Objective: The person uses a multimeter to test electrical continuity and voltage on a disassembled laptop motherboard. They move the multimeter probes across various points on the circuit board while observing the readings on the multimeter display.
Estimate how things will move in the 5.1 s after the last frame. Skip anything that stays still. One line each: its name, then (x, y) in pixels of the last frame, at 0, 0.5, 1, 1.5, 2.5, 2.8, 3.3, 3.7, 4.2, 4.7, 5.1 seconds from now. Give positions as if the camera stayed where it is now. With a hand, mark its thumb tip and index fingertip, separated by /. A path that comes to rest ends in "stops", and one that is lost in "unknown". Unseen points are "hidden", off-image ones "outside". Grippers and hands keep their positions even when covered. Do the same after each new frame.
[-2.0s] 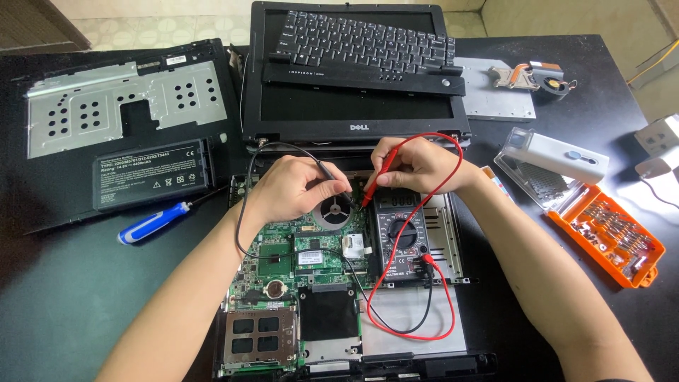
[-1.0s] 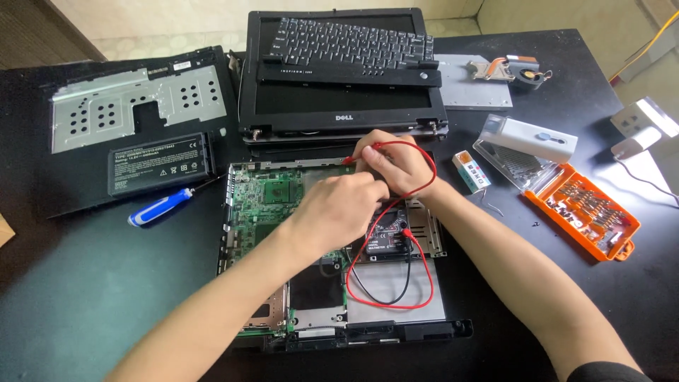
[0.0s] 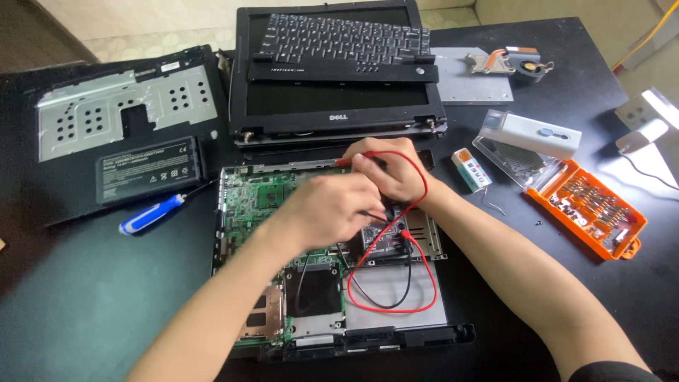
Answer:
red multimeter probe: (356, 159) (334, 218) (346, 213) (351, 208) (356, 201) (365, 222) (360, 264) (369, 208) stops
black multimeter probe: (366, 213) (291, 222) (293, 205) (297, 206) (304, 208) stops
left hand: (377, 216)/(371, 217) (299, 204)/(295, 218) (312, 219)/(323, 213) (314, 219)/(320, 217) (322, 217)/(323, 216) stops
right hand: (354, 152)/(343, 159) (326, 204)/(334, 220) (325, 191)/(358, 208) (333, 186)/(364, 201) (343, 225)/(350, 213) (352, 238)/(357, 234) (349, 259)/(360, 259) (355, 226)/(357, 224) (356, 226)/(352, 221) stops

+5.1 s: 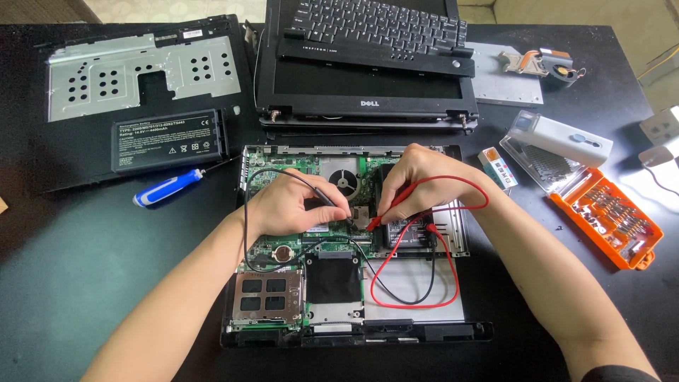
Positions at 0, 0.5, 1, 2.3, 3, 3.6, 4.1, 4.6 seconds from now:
red multimeter probe: (395, 205) (395, 205) (394, 205) (336, 210) (344, 190) (342, 189) stops
black multimeter probe: (328, 201) (328, 200) (326, 201) (281, 199) (295, 192) stops
left hand: (346, 211)/(348, 213) (347, 212)/(347, 214) (346, 213)/(348, 215) (300, 192)/(308, 188) (305, 188)/(313, 176) (302, 186)/(311, 171) (303, 187)/(313, 169) (300, 186)/(313, 165)
right hand: (382, 224)/(375, 217) (382, 223)/(376, 218) (382, 224)/(375, 217) (335, 207)/(330, 210) (342, 193)/(338, 191) (339, 192)/(334, 187) (336, 195)/(331, 185) (339, 190)/(334, 188)

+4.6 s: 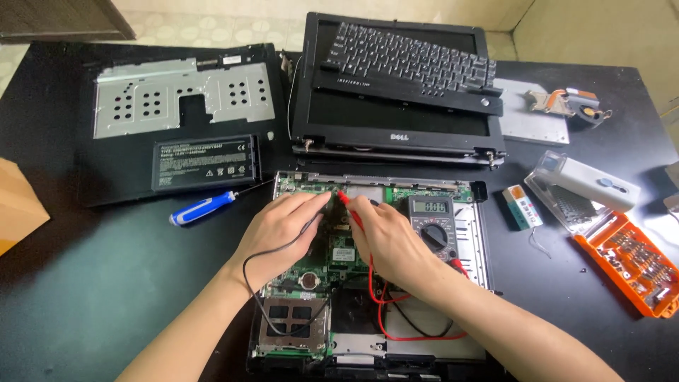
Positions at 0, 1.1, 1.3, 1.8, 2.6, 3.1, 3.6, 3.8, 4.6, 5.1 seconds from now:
red multimeter probe: (355, 216) (353, 213) (352, 212) (357, 221) (352, 222) (354, 221) (355, 222) (355, 223) (443, 195) (443, 202)
black multimeter probe: (311, 221) (312, 215) (311, 214) (292, 207) (303, 207) stops
left hand: (319, 214)/(333, 194) (319, 213)/(331, 196) (317, 212)/(329, 195) (308, 203)/(321, 200) (316, 208)/(322, 212) stops
right hand: (357, 220)/(351, 217) (353, 221)/(355, 223) (352, 220)/(355, 225) (355, 225)/(347, 214) (339, 220)/(335, 217) (340, 220)/(336, 216) (339, 219)/(337, 216) (341, 220)/(337, 217) (442, 240)/(439, 234) (439, 243)/(436, 240)

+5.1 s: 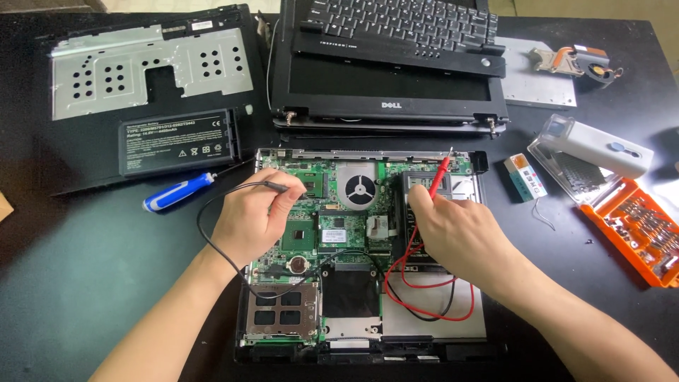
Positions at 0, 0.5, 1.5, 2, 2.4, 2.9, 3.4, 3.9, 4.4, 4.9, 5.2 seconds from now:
red multimeter probe: (438, 179) (455, 180) (439, 155) (388, 234) (345, 221) (350, 214) (349, 220) stops
black multimeter probe: (281, 188) (282, 189) (284, 190) (286, 189) (278, 200) (279, 201) (278, 200) (280, 202) stops
black digital multimeter with rotary dial: (421, 218) (422, 218) (428, 218) (436, 216) stops
left hand: (299, 188)/(302, 197) (298, 190)/(302, 196) (301, 190)/(304, 196) (303, 186)/(306, 195) (299, 189)/(302, 206) (299, 188)/(304, 204) (299, 188)/(302, 202) (304, 191)/(307, 204) (304, 192)/(307, 206) stops
right hand: (434, 223)/(432, 220) (430, 220)/(435, 209) (435, 225)/(448, 206) (374, 281)/(370, 260) (329, 232)/(325, 208) (339, 214)/(330, 199) (334, 223)/(327, 208) stops

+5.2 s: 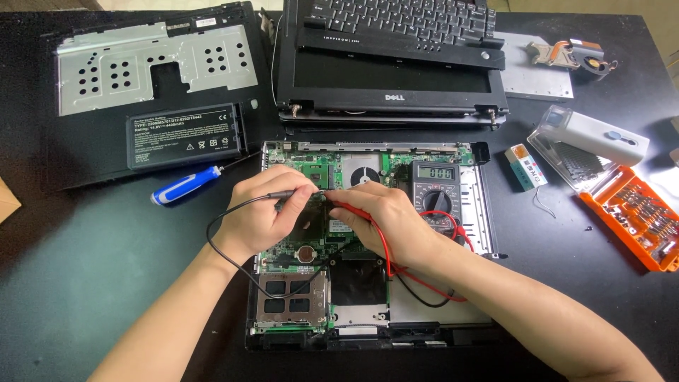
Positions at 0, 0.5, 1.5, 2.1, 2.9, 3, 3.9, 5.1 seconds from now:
red multimeter probe: (351, 210) (513, 149) (508, 152) (520, 151) (514, 152) (509, 154) (503, 159) (490, 156)
black multimeter probe: (284, 194) (405, 208) (454, 200) hidden hidden hidden hidden hidden
left hand: (313, 184)/(312, 199) (406, 209)/(420, 191) (430, 201)/(427, 205) (425, 205)/(428, 212) (415, 192)/(413, 198) (403, 200)/(400, 205) (433, 198)/(424, 208) (427, 214)/(423, 215)
right hand: (336, 210)/(327, 196) (486, 157)/(474, 158) (508, 143)/(489, 148) (524, 138)/(496, 148) (522, 142)/(487, 166) (491, 146)/(483, 177) (478, 146)/(471, 176) (479, 149)/(471, 185)

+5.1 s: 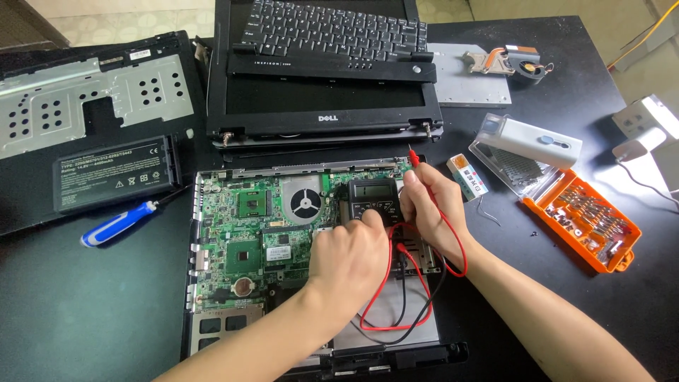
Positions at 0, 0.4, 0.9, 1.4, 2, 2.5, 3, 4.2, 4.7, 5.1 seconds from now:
red multimeter probe: (421, 176) (427, 161) (425, 166) (419, 159) (417, 159) (417, 159) (411, 164) (305, 207) (374, 154) (387, 165)
black multimeter probe: hidden hidden hidden hidden hidden hidden hidden (232, 179) (244, 175) (311, 142)
left hand: (369, 237)/(366, 238) (371, 232)/(361, 249) (380, 252)/(375, 230) (388, 215)/(368, 227) (362, 224)/(370, 226) (367, 224)/(369, 231) (377, 222)/(363, 236) (253, 168)/(255, 184) (272, 174)/(273, 172) (325, 150)/(327, 150)
right hand: (408, 170)/(407, 205) (414, 164)/(407, 185) (407, 158)/(398, 177) (402, 159)/(404, 178) (399, 170)/(399, 176) (397, 164)/(394, 172) (391, 168)/(388, 179) (300, 206)/(296, 204) (370, 150)/(363, 151) (398, 126)/(387, 163)

